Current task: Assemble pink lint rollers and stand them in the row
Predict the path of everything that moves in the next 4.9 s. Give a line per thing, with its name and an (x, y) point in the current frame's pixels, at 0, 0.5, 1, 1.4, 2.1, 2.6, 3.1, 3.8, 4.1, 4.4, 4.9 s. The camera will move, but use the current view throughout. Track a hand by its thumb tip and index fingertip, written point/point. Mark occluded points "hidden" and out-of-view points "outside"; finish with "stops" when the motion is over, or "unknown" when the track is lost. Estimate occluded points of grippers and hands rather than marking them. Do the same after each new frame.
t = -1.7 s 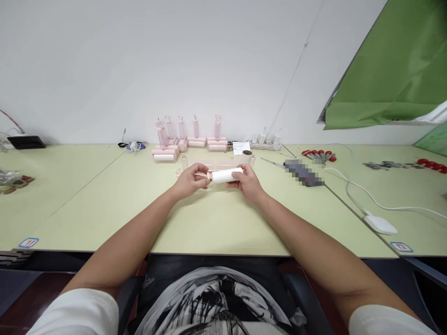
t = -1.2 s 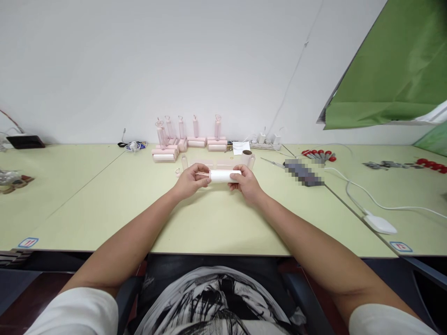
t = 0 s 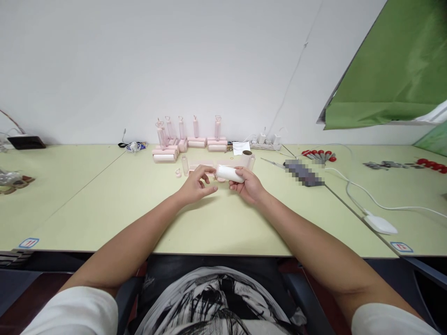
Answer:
white adhesive paper roll: (230, 173) (230, 171) (230, 171) (230, 173) (227, 184) (226, 185) (226, 186) (226, 188) (225, 187) stops
left hand: (216, 188)/(215, 172) (217, 187)/(215, 165) (211, 179)/(202, 156) (199, 170)/(196, 157) (199, 181)/(201, 172) (198, 179)/(199, 173) (198, 179)/(197, 175) (195, 180)/(195, 179) (196, 180)/(195, 181) (199, 177)/(196, 182) (195, 176)/(194, 178)
right hand: (234, 170)/(235, 170) (235, 169)/(236, 169) (234, 169)/(236, 168) (233, 169)/(239, 164) (222, 183)/(222, 168) (221, 182)/(222, 169) (222, 182)/(221, 169) (221, 183)/(221, 171) (221, 184)/(221, 171) (221, 184)/(220, 171) (220, 189)/(217, 170)

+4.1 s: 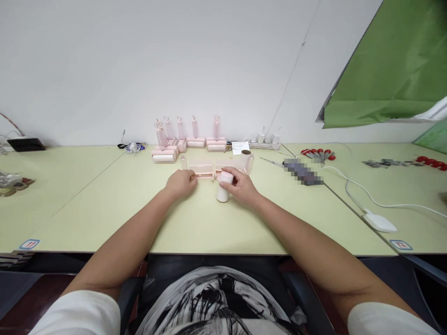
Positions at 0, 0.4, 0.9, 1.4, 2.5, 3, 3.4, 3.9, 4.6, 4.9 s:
white adhesive paper roll: (224, 187) (224, 187) (222, 186) (219, 186) (220, 183) (219, 185) (220, 184) (219, 190) (218, 195) (220, 196)
pink lint roller housing: (201, 175) (201, 178) (201, 178) (201, 179) (209, 180) (210, 182) (211, 183) (209, 193) (211, 201) (213, 202)
left hand: (195, 180)/(194, 181) (198, 177)/(195, 182) (194, 176)/(194, 178) (196, 176)/(194, 177) (208, 173)/(208, 178) (210, 172)/(211, 178) (211, 170)/(209, 177) (212, 174)/(214, 172) (214, 179)/(212, 187) (215, 180)/(209, 188)
right hand: (220, 183)/(220, 171) (220, 184)/(219, 171) (219, 189)/(216, 170) (218, 195)/(216, 168) (217, 182)/(222, 176) (214, 184)/(219, 174) (213, 188)/(227, 164) (216, 195)/(214, 171) (214, 200)/(211, 178) (217, 201)/(209, 181)

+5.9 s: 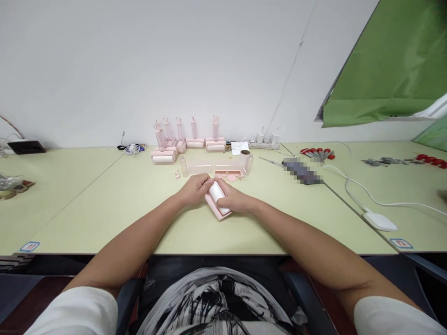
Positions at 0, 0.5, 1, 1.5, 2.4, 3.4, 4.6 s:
white adhesive paper roll: (219, 197) (219, 199) (219, 199) (219, 200) (221, 195) (230, 190) (229, 191)
pink lint roller housing: (213, 203) (213, 204) (213, 205) (213, 206) (215, 202) (227, 198) (226, 199)
left hand: (213, 180)/(206, 189) (214, 181)/(207, 190) (214, 181)/(207, 191) (214, 180)/(209, 194) (213, 179)/(208, 190) (188, 169)/(178, 163) (189, 170)/(182, 167)
right hand: (218, 204)/(208, 185) (218, 206)/(206, 185) (218, 206)/(205, 186) (218, 207)/(204, 185) (215, 197)/(212, 175) (222, 190)/(221, 179) (221, 191)/(219, 181)

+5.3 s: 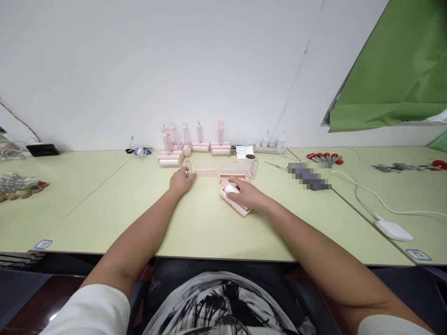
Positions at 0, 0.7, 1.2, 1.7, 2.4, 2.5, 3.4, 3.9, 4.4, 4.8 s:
clear pink roller handle: (189, 169) (217, 176) (233, 184) (221, 183) (221, 187) (221, 188) (217, 196) (218, 196) (219, 192) (219, 180)
small pink handle plug: hidden hidden (209, 195) (208, 182) (206, 186) (205, 187) hidden hidden hidden (205, 181)
left hand: (195, 174)/(188, 171) (218, 189)/(212, 189) (218, 187)/(212, 187) (213, 176)/(209, 179) (214, 173)/(208, 180) (213, 173)/(208, 180) (214, 180)/(216, 186) (214, 178)/(215, 184) (218, 181)/(217, 188) (208, 170)/(208, 179)
right hand: (229, 195)/(228, 180) (224, 192)/(223, 176) (230, 179)/(230, 182) (224, 189)/(221, 181) (223, 193)/(222, 186) (223, 195)/(222, 189) (216, 204)/(216, 197) (216, 202)/(216, 199) (218, 199)/(217, 200) (229, 180)/(226, 181)

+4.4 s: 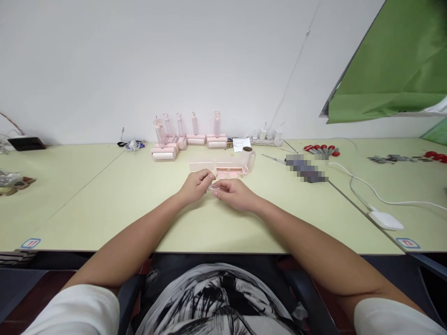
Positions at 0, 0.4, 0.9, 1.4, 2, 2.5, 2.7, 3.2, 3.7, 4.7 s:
white adhesive paper roll: (232, 189) (232, 189) (232, 189) (228, 186) (238, 176) (238, 177) (238, 177) (235, 180) stops
pink lint roller housing: (230, 196) (230, 196) (230, 196) (225, 192) (230, 178) (230, 179) (230, 179) (228, 182) stops
clear pink roller handle: (213, 187) (213, 174) (216, 179) (209, 181) (211, 181) (211, 182) (211, 182) (212, 186) stops
left hand: (213, 175)/(212, 182) (203, 164)/(203, 173) (217, 184)/(218, 179) (213, 182)/(212, 180) (216, 186)/(215, 181) (216, 185)/(217, 183) (217, 184)/(217, 185) (218, 188)/(216, 188) stops
right hand: (213, 193)/(213, 194) (225, 174)/(221, 175) (225, 173)/(220, 175) (224, 195)/(222, 177) (229, 169)/(228, 165) (229, 170)/(229, 166) (229, 171)/(229, 166) (226, 174)/(227, 170) stops

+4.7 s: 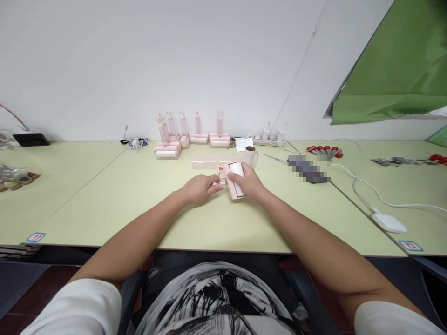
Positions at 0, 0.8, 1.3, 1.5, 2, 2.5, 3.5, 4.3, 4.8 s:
white adhesive paper roll: (237, 180) (233, 178) (231, 174) (230, 171) (187, 129) (197, 135) (220, 159) (214, 151) hidden
pink lint roller housing: (231, 181) (226, 180) (223, 176) (223, 174) (184, 139) (192, 145) (212, 162) (209, 158) (182, 147)
clear pink roller handle: (214, 185) (211, 182) (209, 180) (209, 177) (179, 152) (185, 159) (201, 170) (199, 165) (188, 164)
translucent pink roller cover: (205, 165) (205, 165) (205, 165) (205, 165) (205, 165) (210, 161) (226, 152) (215, 150) (182, 143)
left hand: (223, 186)/(218, 188) (217, 184)/(214, 183) (216, 181)/(213, 180) (214, 178)/(211, 177) (184, 149)/(188, 156) (188, 154)/(193, 159) (204, 169)/(203, 169) (203, 163)/(200, 168) (189, 158)/(192, 155)
right hand: (228, 173)/(230, 168) (244, 159)/(243, 160) (233, 168)/(235, 166) (236, 166)/(235, 165) (214, 166)/(211, 161) (201, 164)/(201, 155) (230, 157)/(232, 149) (219, 168)/(224, 150) (219, 170)/(221, 155)

